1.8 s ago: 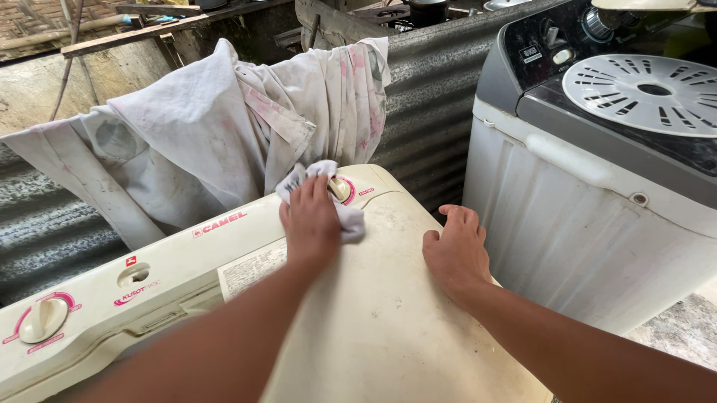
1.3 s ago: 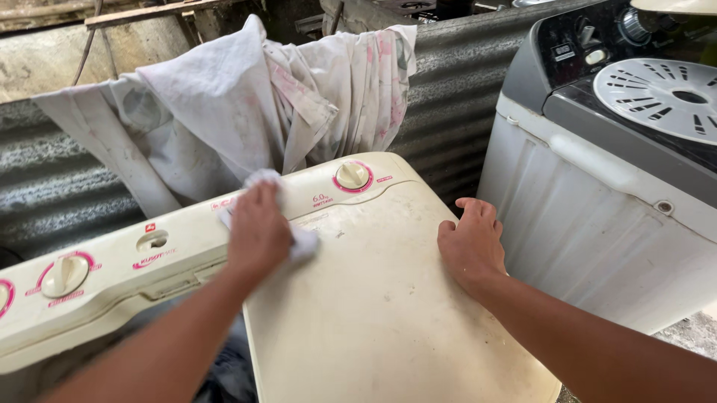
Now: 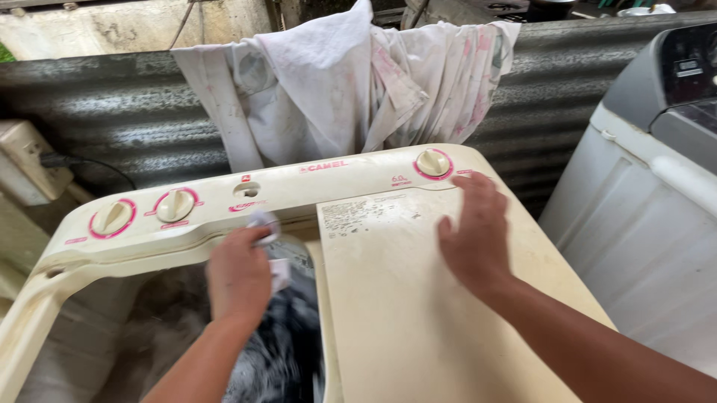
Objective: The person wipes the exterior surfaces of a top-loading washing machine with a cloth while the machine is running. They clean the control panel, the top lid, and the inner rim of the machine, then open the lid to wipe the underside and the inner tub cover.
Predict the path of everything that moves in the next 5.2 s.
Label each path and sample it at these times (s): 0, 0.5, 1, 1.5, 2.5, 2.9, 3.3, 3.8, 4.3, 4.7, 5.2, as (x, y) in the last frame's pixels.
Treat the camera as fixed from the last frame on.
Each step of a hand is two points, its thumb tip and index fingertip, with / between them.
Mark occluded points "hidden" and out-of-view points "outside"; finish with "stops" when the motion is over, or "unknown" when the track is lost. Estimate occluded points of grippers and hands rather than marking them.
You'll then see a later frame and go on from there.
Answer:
small white wiping cloth: (269, 241) (223, 251) (253, 226) (297, 211) (208, 235) (125, 276) (209, 246) (103, 265) (114, 267) (91, 256) (91, 268)
left hand: (254, 250)/(269, 232) (227, 257)/(227, 243) (257, 236)/(264, 228) (289, 251)/(299, 219) (211, 287)/(210, 242) (140, 289)/(144, 284) (190, 271)/(208, 236) (72, 274)/(96, 254) (96, 283)/(115, 255) (73, 288)/(86, 267) (61, 239)/(67, 243)
right hand: (445, 221)/(456, 180) (351, 228)/(356, 192) (352, 231)/(357, 198) (352, 229)/(356, 194) (343, 228)/(341, 195) (305, 224)/(295, 192) (302, 227)/(294, 196) (297, 228)/(289, 196) (193, 233)/(172, 198) (158, 268)/(143, 228) (157, 269)/(141, 227)

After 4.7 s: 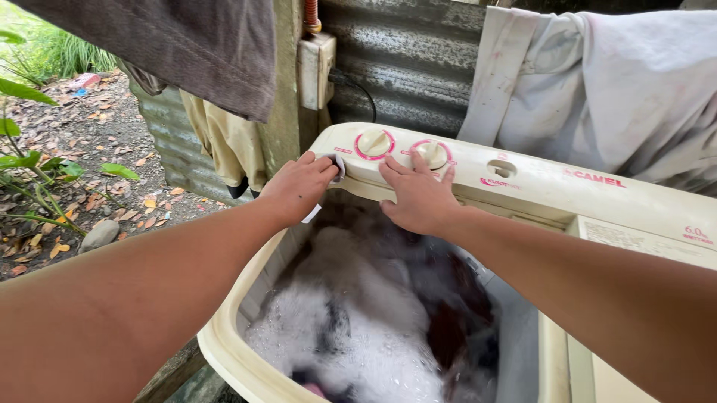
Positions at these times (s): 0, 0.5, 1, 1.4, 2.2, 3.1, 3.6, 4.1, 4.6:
small white wiping cloth: (335, 170) (316, 178) (311, 164) (351, 247) (350, 169) (306, 192) (303, 172) (280, 220) (293, 192)
left hand: (313, 190)/(327, 178) (311, 145)/(308, 149) (298, 153)/(301, 150) (338, 209)/(356, 202) (339, 163)/(342, 130) (303, 175)/(291, 165) (285, 163)/(293, 156) (272, 190)/(266, 188) (284, 180)/(286, 178)

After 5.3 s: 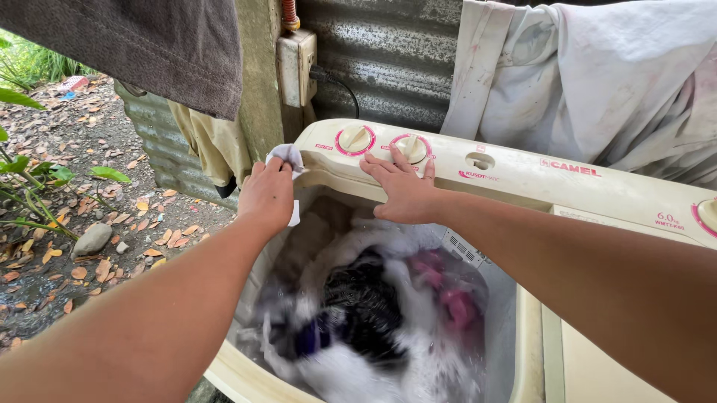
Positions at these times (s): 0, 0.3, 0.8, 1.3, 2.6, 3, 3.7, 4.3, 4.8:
small white wiping cloth: (287, 163) (238, 227) (291, 175) (232, 169) (250, 185) (348, 193) (371, 205) (499, 286) (517, 402)
left hand: (285, 196)/(285, 172) (237, 254)/(235, 231) (281, 196)/(287, 180) (224, 169)/(225, 174) (238, 163)/(239, 158) (327, 170)/(325, 165) (353, 182)/(347, 179) (511, 288)/(529, 264) outside
right hand: (381, 215)/(363, 164) (380, 216)/(362, 164) (384, 217)/(366, 164) (384, 221)/(364, 165) (375, 215)/(359, 165) (400, 207)/(381, 185) (595, 251)/(572, 236) (684, 358)/(666, 325) (652, 338)/(647, 311)

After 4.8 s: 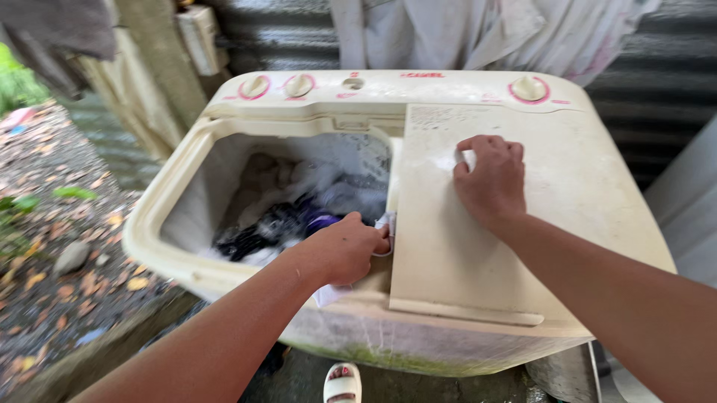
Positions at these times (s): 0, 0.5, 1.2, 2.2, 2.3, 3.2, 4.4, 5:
small white wiping cloth: (381, 229) (271, 272) (312, 262) (159, 216) (158, 211) (171, 214) (207, 136) (119, 217)
left hand: (358, 257)/(390, 255) (254, 271)/(278, 268) (286, 278)/(308, 268) (151, 259)/(163, 219) (146, 251)/(167, 210) (157, 211)/(155, 195) (199, 131)/(193, 152) (104, 196)/(101, 226)
right hand: (465, 166)/(462, 150) (467, 193)/(452, 178) (361, 208)/(357, 194) (363, 208)/(364, 208) (361, 206)/(365, 209) (361, 204)/(367, 209) (361, 201)/(365, 204) (354, 197)/(358, 204)

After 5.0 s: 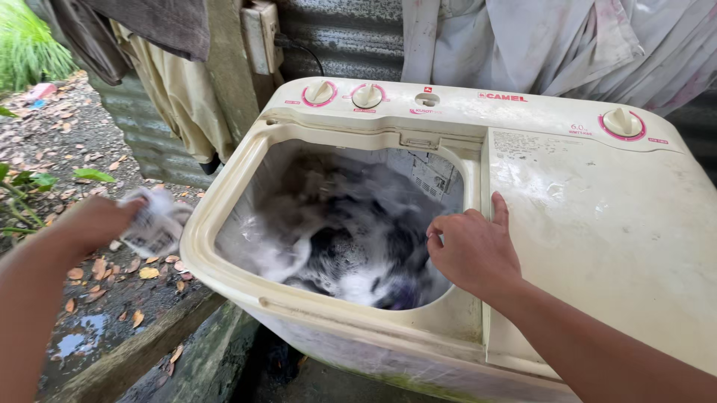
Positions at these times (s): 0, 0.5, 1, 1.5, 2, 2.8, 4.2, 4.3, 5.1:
small white wiping cloth: (155, 222) (230, 152) (283, 128) (238, 164) (277, 270) (327, 324) (465, 353) (480, 378) (367, 347)
left hand: (142, 199)/(133, 230) (229, 123)/(207, 130) (287, 115)/(264, 103) (235, 156)/(219, 159) (270, 270)/(250, 244) (325, 313)/(322, 290) (464, 355)/(463, 342) (481, 383)/(484, 363) (363, 359)/(365, 342)
right hand: (435, 234)/(433, 241) (439, 239)/(436, 245) (437, 235)/(433, 234) (438, 228)/(435, 230) (526, 246)/(502, 240) (707, 361)/(681, 348) (688, 368)/(675, 344) (689, 369)/(676, 344) (678, 361)/(662, 333)

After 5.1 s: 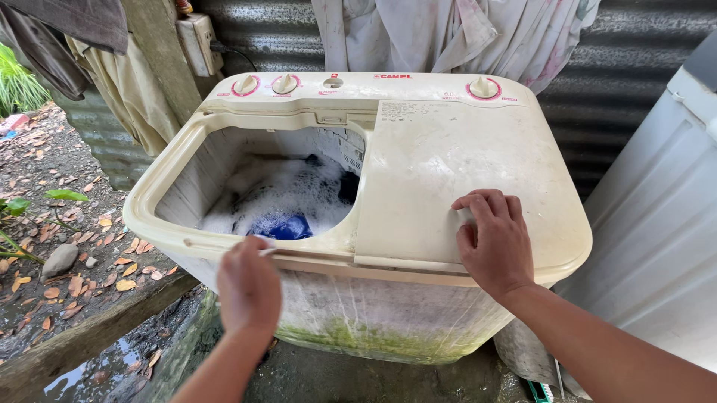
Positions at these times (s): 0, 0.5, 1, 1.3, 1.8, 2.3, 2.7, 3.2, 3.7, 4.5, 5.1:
small white wiping cloth: (264, 251) (303, 274) (324, 280) (330, 278) (414, 273) (441, 272) (371, 241) (442, 289) (381, 224) (363, 127) (394, 141)
cream hinged spin-tub lid: (465, 177) (465, 177) (465, 177) (465, 177) (464, 163) (470, 159) (482, 164) (484, 120) (482, 6) outside outside
left hand: (259, 257)/(265, 250) (290, 258)/(289, 246) (314, 267)/(309, 263) (325, 274)/(324, 260) (432, 288)/(426, 282) (439, 272)/(460, 272) (372, 238)/(375, 231) (442, 250)/(456, 245) (372, 174)/(370, 166) (383, 132)/(353, 116) (386, 129)/(377, 121)
right hand: (467, 227)/(457, 209) (529, 241)/(579, 219) (543, 240)/(541, 263) (488, 266)/(465, 274) (498, 226)/(488, 233) (520, 217)/(495, 233) (534, 209)/(508, 221) (548, 133)/(515, 156) outside (544, 200)/(532, 192) (529, 193)/(517, 186)

